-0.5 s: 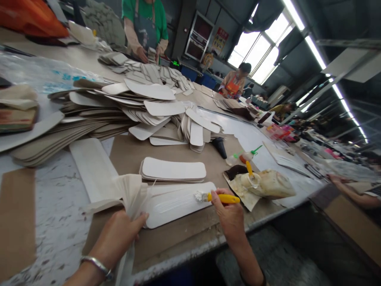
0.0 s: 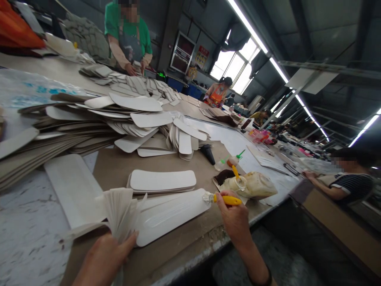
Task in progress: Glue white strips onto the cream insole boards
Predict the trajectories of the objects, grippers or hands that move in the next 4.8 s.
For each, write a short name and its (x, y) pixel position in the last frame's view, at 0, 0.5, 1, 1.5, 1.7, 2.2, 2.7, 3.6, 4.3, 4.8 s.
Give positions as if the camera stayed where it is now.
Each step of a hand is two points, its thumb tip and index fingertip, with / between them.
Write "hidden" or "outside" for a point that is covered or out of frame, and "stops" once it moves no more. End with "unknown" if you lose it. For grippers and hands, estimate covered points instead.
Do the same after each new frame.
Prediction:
yellow-handled glue brush: (221, 199) (189, 235) (192, 221) (216, 206) (231, 202) (168, 229) (169, 243) (178, 259) (163, 206) (159, 210)
bundle of white strips: (121, 218) (118, 223) (123, 221) (118, 228) (116, 232) (108, 246) (111, 246) (109, 262) (118, 226) (121, 223)
white strip: hidden hidden hidden hidden hidden hidden (146, 252) (154, 277) (180, 220) (180, 220)
right hand: (219, 194)/(219, 197) (184, 230)/(181, 231) (187, 218)/(186, 220) (214, 203)/(213, 205) (225, 197)/(225, 199) (145, 238)/(152, 240) (150, 231)/(158, 237) (153, 277)/(165, 284) (158, 215)/(164, 218) (155, 218)/(160, 218)

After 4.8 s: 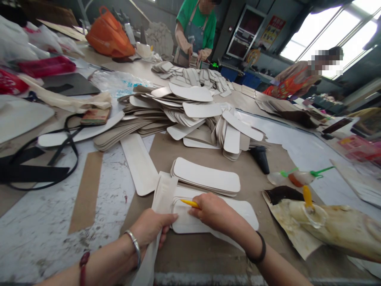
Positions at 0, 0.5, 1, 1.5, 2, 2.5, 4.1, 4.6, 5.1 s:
yellow-handled glue brush: (194, 205) (252, 212) (246, 210) (248, 211) (268, 212) (273, 218) (226, 217) (214, 218) (263, 225)
bundle of white strips: (162, 203) (164, 206) (168, 203) (169, 205) (171, 204) (164, 208) hidden (163, 200) (162, 202)
cream insole board: (214, 216) (214, 216) (214, 216) (214, 216) (218, 220) (216, 219) (35, 157) stops
white strip: (214, 226) (207, 216) (202, 216) (206, 214) (205, 214) (215, 214) (47, 159) stops
left hand: (181, 212)/(167, 227) (182, 215)/(166, 234) (182, 215)/(167, 241) (185, 214)/(170, 239) (185, 217)/(170, 241) (179, 216)/(171, 238) unknown
right hand: (190, 211)/(194, 213) (249, 212)/(248, 216) (243, 211)/(245, 214) (244, 210)/(244, 215) (262, 212)/(260, 214) (262, 214)/(258, 215) (245, 199)/(224, 207) (209, 210)/(212, 214) (256, 217)/(257, 222)

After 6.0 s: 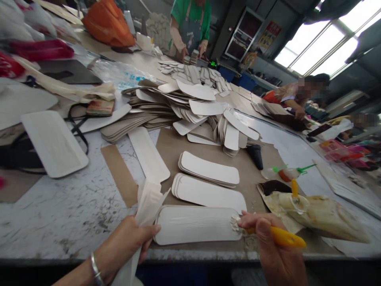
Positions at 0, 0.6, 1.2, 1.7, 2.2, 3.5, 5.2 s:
yellow-handled glue brush: (267, 230) (192, 214) (237, 219) (222, 244) (189, 211) (237, 230) (256, 204)
bundle of white strips: (147, 211) (158, 200) (142, 213) (147, 225) (147, 206) (162, 198) (123, 183)
cream insole board: (199, 224) (201, 224) (201, 224) (201, 224) (201, 224) (201, 224) (187, 202)
white strip: hidden (179, 215) (183, 244) (195, 256) (201, 239) (197, 224) (187, 201)
left hand: (162, 222)/(147, 246) (171, 223)/(172, 216) (178, 257)/(170, 226) (173, 233)/(163, 241) (163, 215)/(156, 227) (171, 214)/(154, 238) (142, 191)/(132, 208)
right hand: (261, 220)/(249, 228) (167, 215)/(166, 219) (206, 214)/(210, 226) (203, 242)/(208, 256) (185, 216)/(187, 222) (232, 228)/(235, 236) (241, 199)/(242, 209)

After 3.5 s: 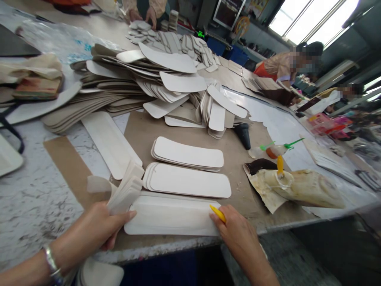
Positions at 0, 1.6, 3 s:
yellow-handled glue brush: (220, 214) (238, 187) (243, 173)
bundle of white strips: (125, 195) (54, 186) hidden
cream insole board: (174, 216) (156, 196) hidden
white strip: (174, 216) (155, 195) hidden
stack of cream insole boards: (188, 181) (188, 181) (193, 175)
left hand: (138, 211)/(112, 243) (86, 192)/(74, 215) unknown
right hand: (215, 213)/(217, 220) (221, 184)/(223, 193) (228, 171)/(233, 178)

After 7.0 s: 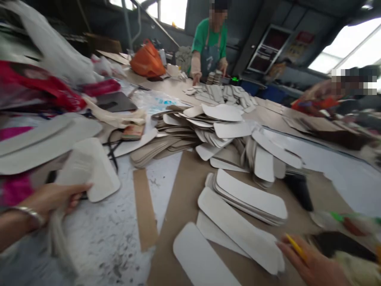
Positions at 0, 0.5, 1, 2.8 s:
yellow-handled glue brush: (299, 250) (321, 275) outside (293, 253)
bundle of white strips: hidden hidden (245, 219) (207, 196)
cream insole board: hidden hidden (251, 265) (241, 241)
white strip: hidden hidden (251, 265) (241, 241)
right hand: (282, 247)/(283, 248) (293, 245)/(279, 248) (301, 274)/(295, 261) (276, 255)/(284, 256)

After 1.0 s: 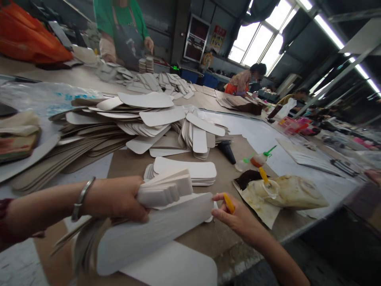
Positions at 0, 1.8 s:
yellow-handled glue brush: (230, 206) (218, 196)
bundle of white strips: (156, 192) (141, 188)
cream insole board: (158, 229) (177, 210)
white strip: (158, 229) (177, 210)
left hand: (144, 222)/(139, 217) (148, 207)/(146, 196)

